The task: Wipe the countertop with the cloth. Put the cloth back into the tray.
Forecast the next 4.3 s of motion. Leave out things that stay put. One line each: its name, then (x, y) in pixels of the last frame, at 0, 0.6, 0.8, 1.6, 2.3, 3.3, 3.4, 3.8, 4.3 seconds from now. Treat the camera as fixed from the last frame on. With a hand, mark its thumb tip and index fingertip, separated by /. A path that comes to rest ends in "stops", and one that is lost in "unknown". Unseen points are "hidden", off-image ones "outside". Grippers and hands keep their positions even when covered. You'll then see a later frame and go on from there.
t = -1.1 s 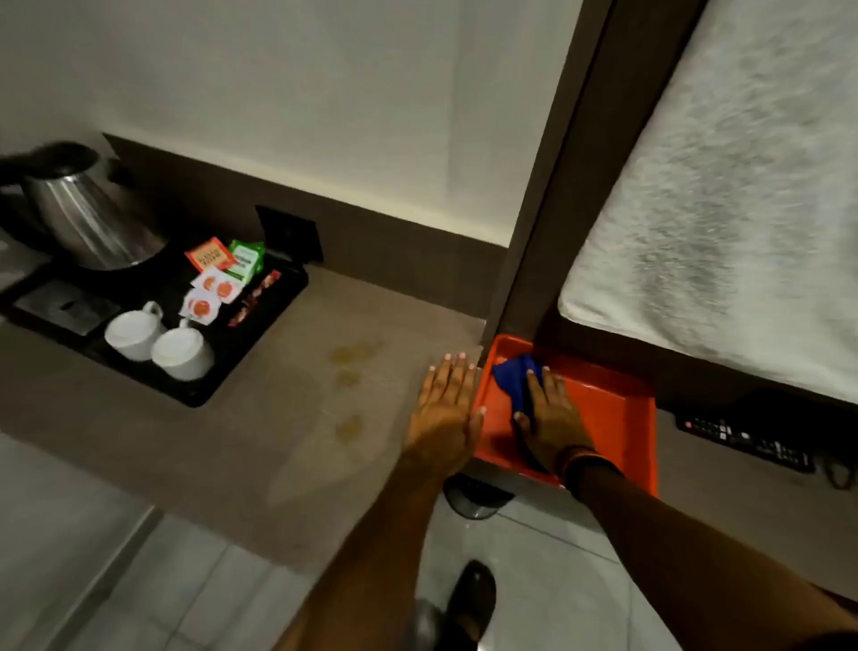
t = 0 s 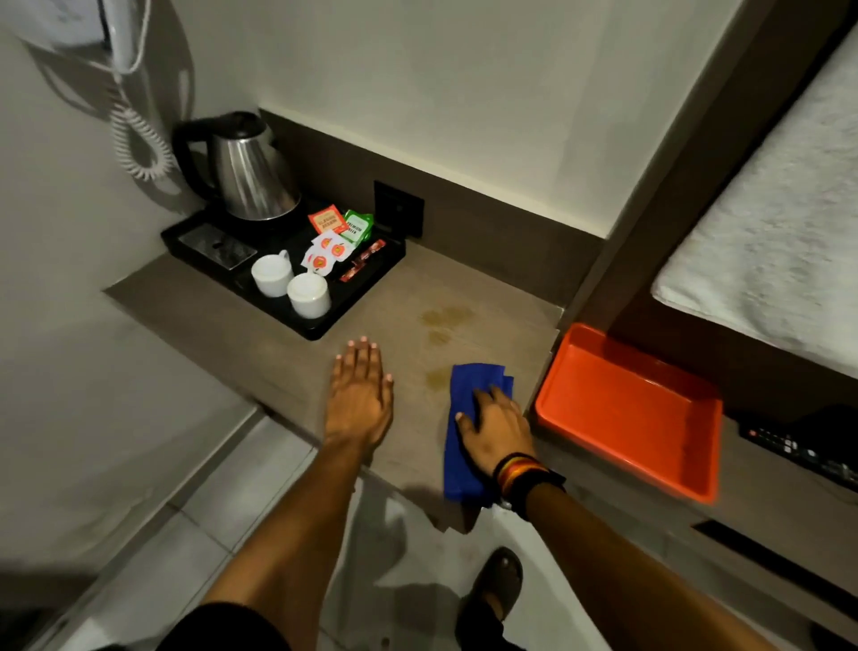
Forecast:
blue cloth: (473, 419) (445, 412) (478, 413) (448, 390) (443, 390) (403, 414) (420, 451) (570, 413) (590, 379)
left hand: (389, 373)/(372, 340) (352, 379)/(338, 347) (352, 379)/(339, 351) (348, 366)/(345, 339) (350, 369)/(345, 340) (348, 371)/(345, 342) (349, 370)/(343, 338) (453, 380)/(444, 342) (546, 364)/(532, 324)
right hand: (462, 413)/(479, 387) (425, 408)/(415, 373) (461, 401)/(456, 367) (428, 375)/(424, 348) (429, 374)/(419, 351) (387, 402)/(374, 375) (403, 440)/(388, 409) (580, 391)/(576, 360) (586, 379)/(594, 355)

